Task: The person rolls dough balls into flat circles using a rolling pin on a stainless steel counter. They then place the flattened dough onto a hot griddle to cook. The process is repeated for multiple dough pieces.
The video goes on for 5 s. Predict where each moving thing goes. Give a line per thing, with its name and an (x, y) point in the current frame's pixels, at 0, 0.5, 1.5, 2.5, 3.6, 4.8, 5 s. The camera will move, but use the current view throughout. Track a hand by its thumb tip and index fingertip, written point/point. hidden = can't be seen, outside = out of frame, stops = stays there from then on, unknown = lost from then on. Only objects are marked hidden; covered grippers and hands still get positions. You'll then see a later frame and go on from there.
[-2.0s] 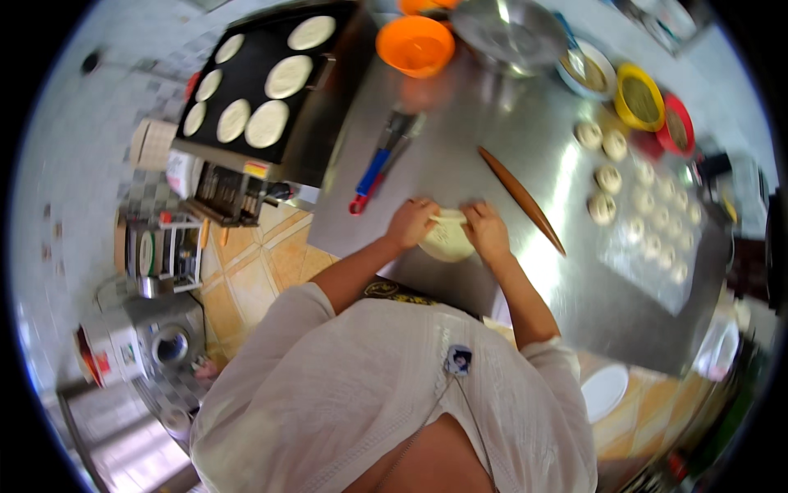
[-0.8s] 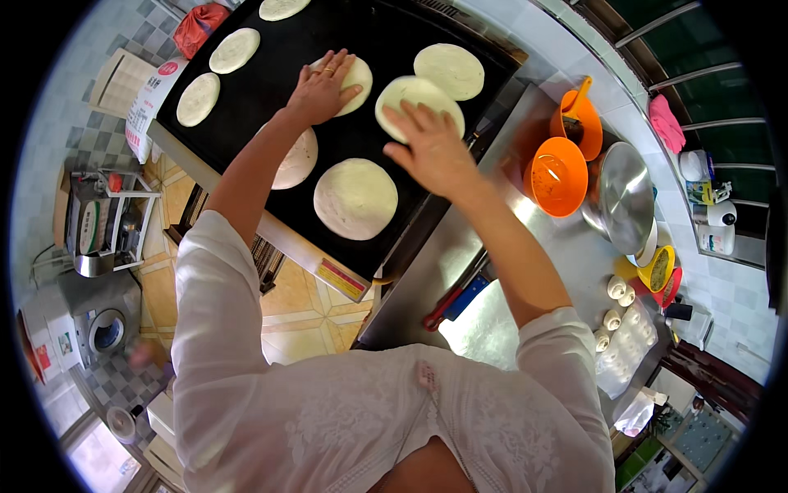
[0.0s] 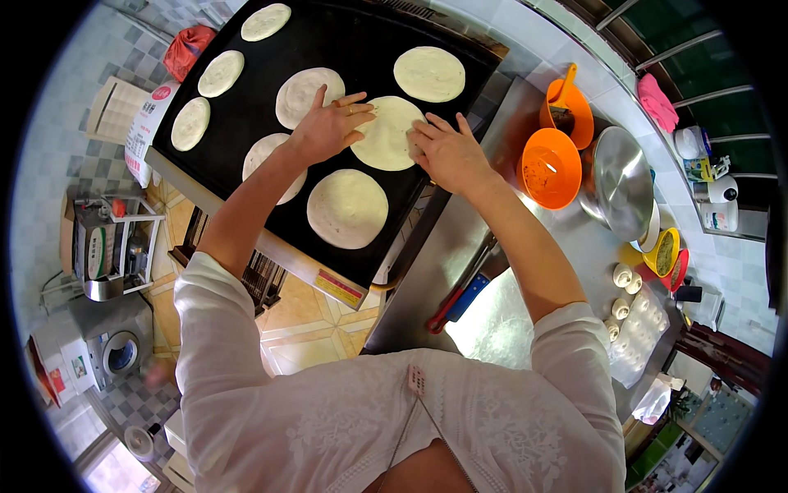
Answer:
flattened dough round: (389, 133) (390, 136) (448, 175) stops
seasoned dough piece: (612, 329) (612, 329) (612, 329) (497, 326) (533, 340) stops
wooden rolling pin: hidden hidden (569, 334) (549, 331) (538, 354) (532, 342) (533, 341)
left hand: (357, 136)/(371, 116) (346, 132)/(356, 114) (592, 328)/(613, 320) (501, 310)/(512, 292) (521, 318)/(528, 290) (513, 307)/(519, 279) (515, 305)/(519, 275)
right hand: (420, 154)/(416, 136) (432, 143)/(429, 132) (549, 336)/(564, 327) (537, 336)/(547, 324) (524, 350)/(544, 334) (527, 333)/(549, 317) (525, 334)/(547, 317)

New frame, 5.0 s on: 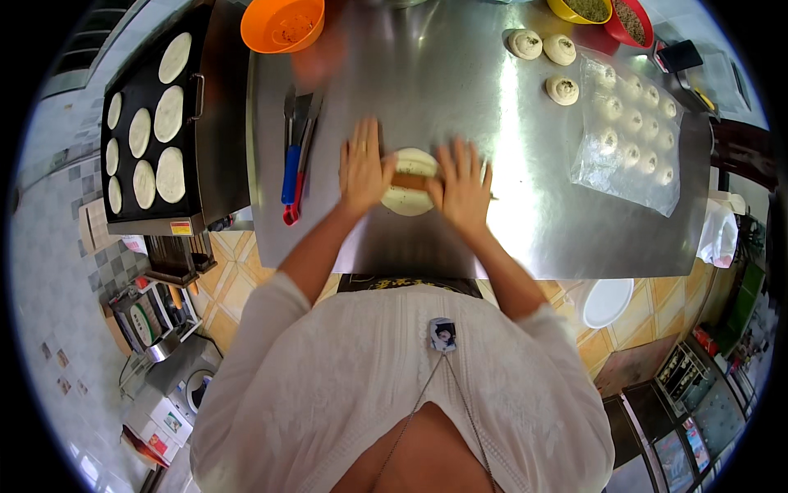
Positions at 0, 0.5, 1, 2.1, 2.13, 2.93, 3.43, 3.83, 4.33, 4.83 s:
seasoned dough piece: (410, 181) (410, 175) (403, 197) (410, 199) (409, 199) (407, 189) stops
wooden rolling pin: (412, 181) (423, 217) (412, 201) (412, 252) (409, 255) (416, 198) (428, 169) (427, 192) (421, 182) (424, 199)
left hand: (393, 153)/(371, 119) (406, 161)/(397, 144) (383, 169)/(369, 142) (407, 177)/(398, 177) (402, 180)/(392, 179) (393, 165)/(377, 128) (403, 125)/(388, 89) (406, 157)/(396, 118) (392, 148)/(384, 110) (355, 192)/(344, 160)
right hand: (428, 179)/(443, 145) (449, 217)/(444, 203) (430, 199)/(444, 170) (452, 254)/(445, 237) (451, 256)/(445, 238) (436, 202)/(455, 171) (459, 159)/(484, 136) (456, 196)/(479, 172) (449, 179)/(475, 154) (462, 214)/(457, 194)

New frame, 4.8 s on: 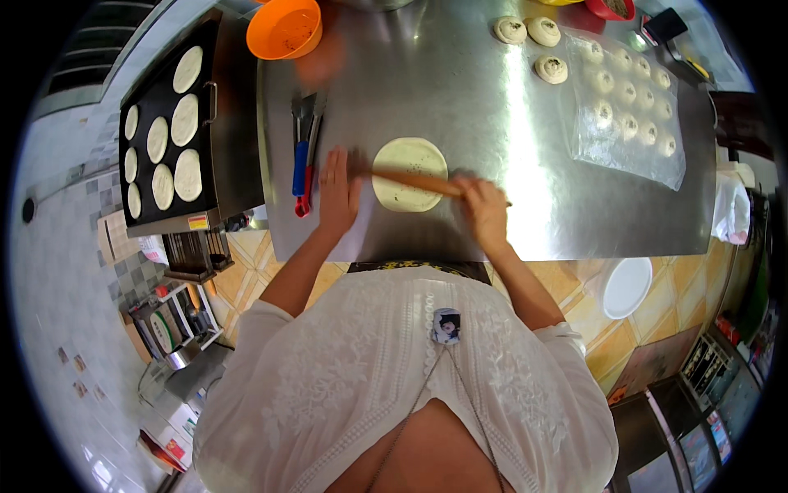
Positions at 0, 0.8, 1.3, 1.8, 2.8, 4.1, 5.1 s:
seasoned dough piece: (410, 174) (404, 188) (307, 147) (161, 52) (201, 65) stops
wooden rolling pin: (426, 182) (460, 128) stops
round pale flatbread: (187, 69) (187, 69) (187, 69) (188, 75) (162, 96) stops
left hand: (362, 184)/(349, 154) (383, 178)/(381, 160) (224, 94)/(224, 87) (202, 67)/(192, 55) (196, 76)/(198, 62) (191, 88)/(195, 82) (179, 105)/(170, 92)
right hand: (467, 198)/(460, 178) (416, 168)/(412, 158) (318, 115)/(315, 121) (166, 65)/(167, 45) (210, 55)/(209, 42) (220, 43)/(216, 41) (239, 58)/(231, 49)

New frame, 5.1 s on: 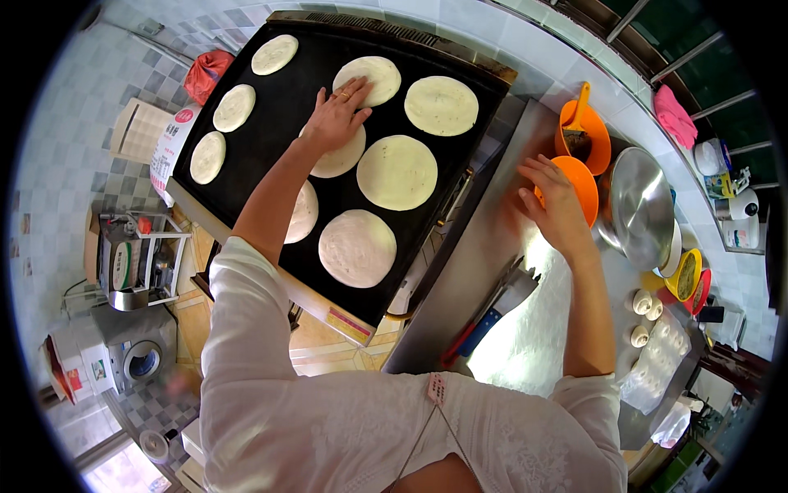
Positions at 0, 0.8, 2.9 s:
left hand: (368, 112)/(369, 84) (367, 134)/(379, 117) (380, 90)/(371, 72)
right hand: (524, 192)/(522, 170) (499, 218)/(497, 194) (507, 304)/(509, 279)

